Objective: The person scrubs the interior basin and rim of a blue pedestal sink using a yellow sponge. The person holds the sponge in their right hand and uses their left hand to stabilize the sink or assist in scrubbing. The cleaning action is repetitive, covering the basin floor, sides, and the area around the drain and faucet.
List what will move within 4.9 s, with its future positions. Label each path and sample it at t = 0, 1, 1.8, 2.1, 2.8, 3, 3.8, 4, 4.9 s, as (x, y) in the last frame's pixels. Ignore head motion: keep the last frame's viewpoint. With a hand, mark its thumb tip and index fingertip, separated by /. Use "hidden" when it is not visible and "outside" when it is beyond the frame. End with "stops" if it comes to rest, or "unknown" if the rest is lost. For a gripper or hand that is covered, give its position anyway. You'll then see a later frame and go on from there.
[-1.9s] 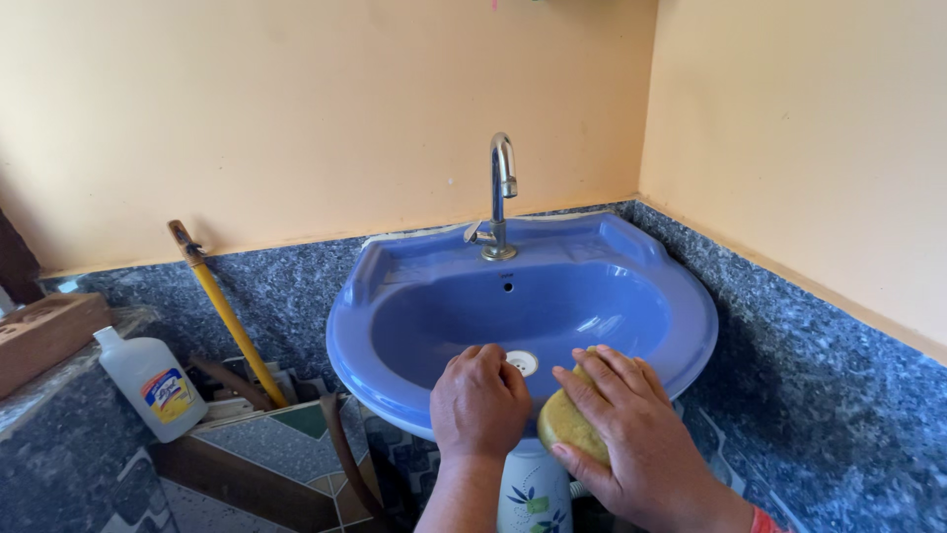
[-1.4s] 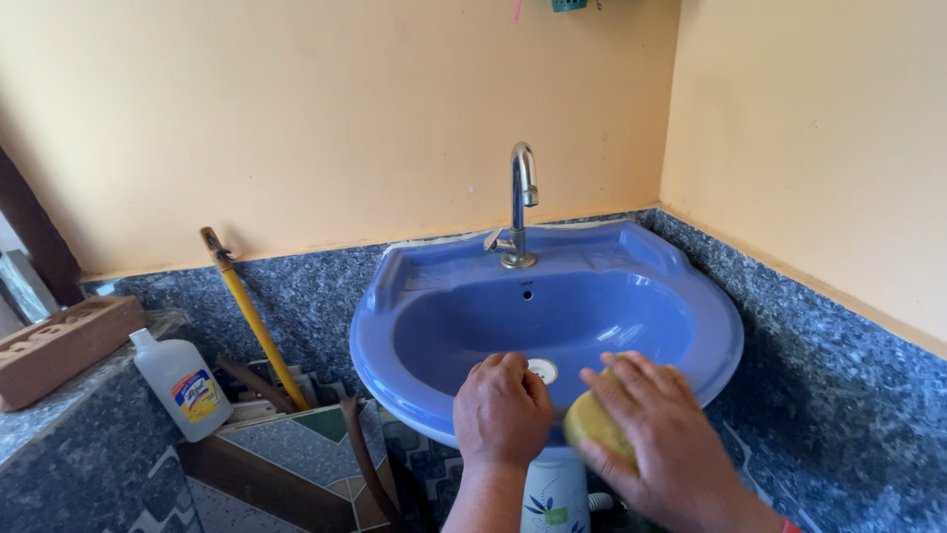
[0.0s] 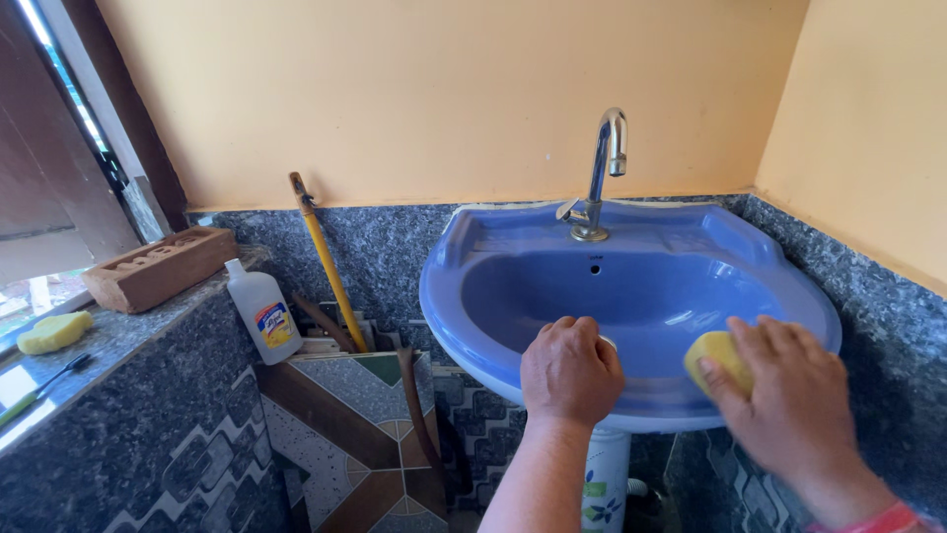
round yellow sponge: (722, 364) (683, 400) (689, 398) (689, 400) (752, 351) (720, 393) (691, 396) (761, 357) (699, 409)
right hand: (703, 362)/(732, 317) (673, 406)/(687, 342) (677, 404)/(685, 341) (685, 402)/(699, 340) (729, 348)/(759, 310) (706, 403)/(715, 341) (677, 403)/(692, 345) (738, 355)/(771, 313) (695, 410)/(708, 348)

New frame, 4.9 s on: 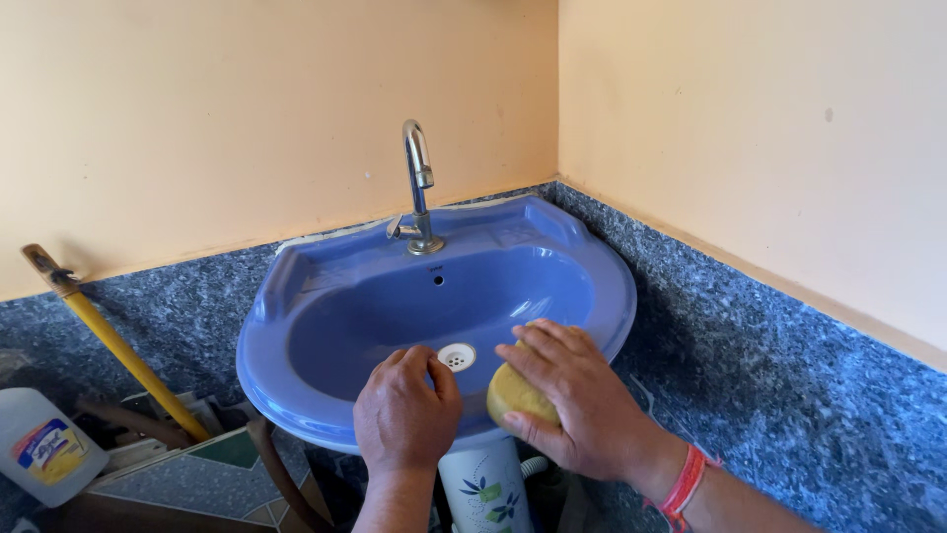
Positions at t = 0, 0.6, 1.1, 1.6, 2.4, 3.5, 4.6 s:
round yellow sponge: (522, 397) (570, 320) (573, 317) (552, 361) (504, 376) (455, 375) (432, 385)
left hand: (431, 358)/(433, 372) (431, 360)/(432, 376) (432, 361)/(434, 376) (433, 356)/(434, 373) (517, 381)/(476, 329) (475, 382)/(457, 343) (433, 409)/(426, 367)
right hand: (517, 399)/(520, 337) (547, 329)/(558, 287) (554, 320)/(571, 280) (540, 370)/(548, 319) (533, 343)/(520, 309) (535, 306)/(539, 315) (462, 337)/(483, 350)

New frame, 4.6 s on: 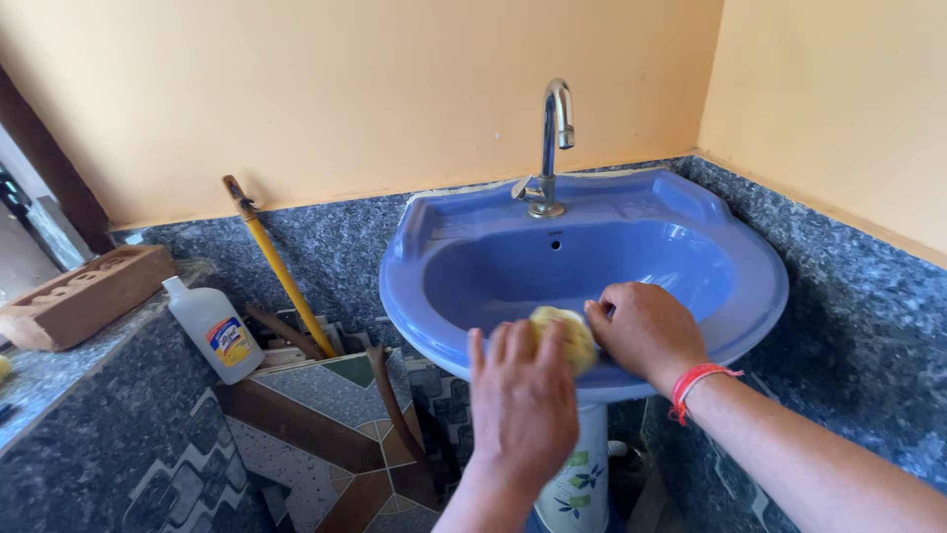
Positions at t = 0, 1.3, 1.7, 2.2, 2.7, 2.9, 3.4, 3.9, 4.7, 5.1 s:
round yellow sponge: (558, 342) (556, 348) (569, 354) (458, 306) (504, 326) (506, 321) (454, 307) (553, 334) stops
left hand: (557, 365)/(554, 324) (551, 369)/(555, 323) (563, 387)/(571, 338) (477, 322)/(462, 286) (519, 338)/(504, 297) (511, 334)/(502, 309) (475, 321)/(461, 290) (551, 350)/(545, 321) (532, 341)/(525, 316) (542, 347)/(538, 319)

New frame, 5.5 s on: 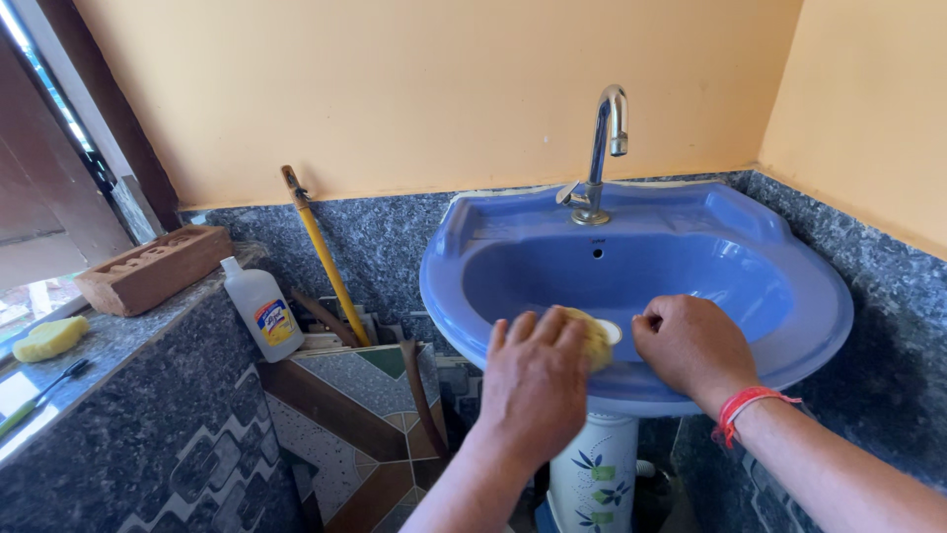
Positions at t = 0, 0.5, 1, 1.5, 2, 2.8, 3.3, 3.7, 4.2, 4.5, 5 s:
round yellow sponge: (576, 342) (567, 343) (505, 320) (483, 313) (559, 342) (522, 326) (603, 358) (607, 361) (583, 353) (571, 349) (622, 376)
left hand: (563, 356)/(561, 323) (554, 350)/(563, 320) (512, 327)/(510, 305) (497, 323)/(488, 302) (558, 360)/(562, 322) (529, 337)/(525, 309) (603, 388)/(602, 345) (603, 385)/(603, 345) (572, 373)/(576, 331) (568, 376)/(568, 332) (596, 403)/(610, 349)

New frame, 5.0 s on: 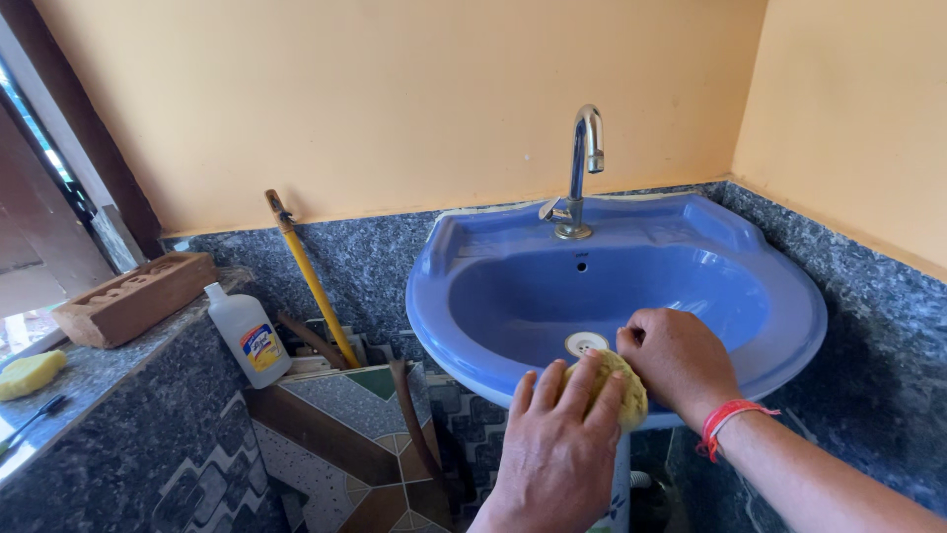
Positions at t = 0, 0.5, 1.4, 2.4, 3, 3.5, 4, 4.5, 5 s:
round yellow sponge: (607, 389) (564, 364) (500, 342) (509, 344) (488, 342) (494, 345) (532, 362) (576, 376) (578, 377)
left hand: (582, 417)/(594, 362) (557, 382)/(560, 347) (513, 358)/(516, 311) (515, 342)/(519, 333) (496, 345)/(496, 339) (502, 347)/(503, 335) (539, 367)/(542, 353) (564, 382)/(565, 376) (565, 373)/(564, 356)

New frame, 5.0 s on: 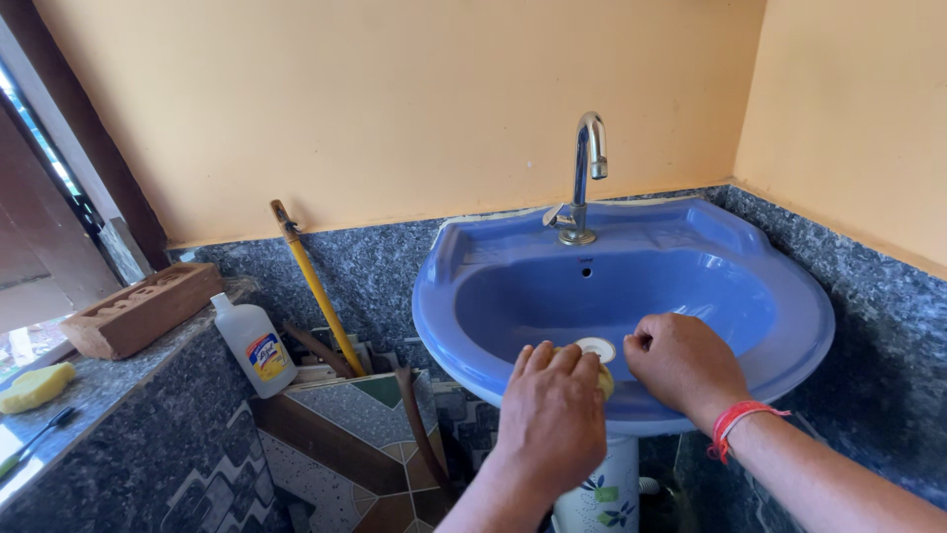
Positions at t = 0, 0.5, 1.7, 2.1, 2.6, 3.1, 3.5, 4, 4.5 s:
round yellow sponge: (584, 381) (579, 376) (520, 353) (492, 340) (484, 338) (508, 348) (497, 338) (491, 338) (505, 344)
left hand: (571, 377)/(569, 360) (581, 372)/(583, 351) (522, 356)/(533, 337) (506, 342)/(506, 334) (493, 333)/(491, 322) (514, 345)/(517, 337) (508, 336)/(501, 335) (495, 334)/(502, 340) (512, 340)/(520, 344)

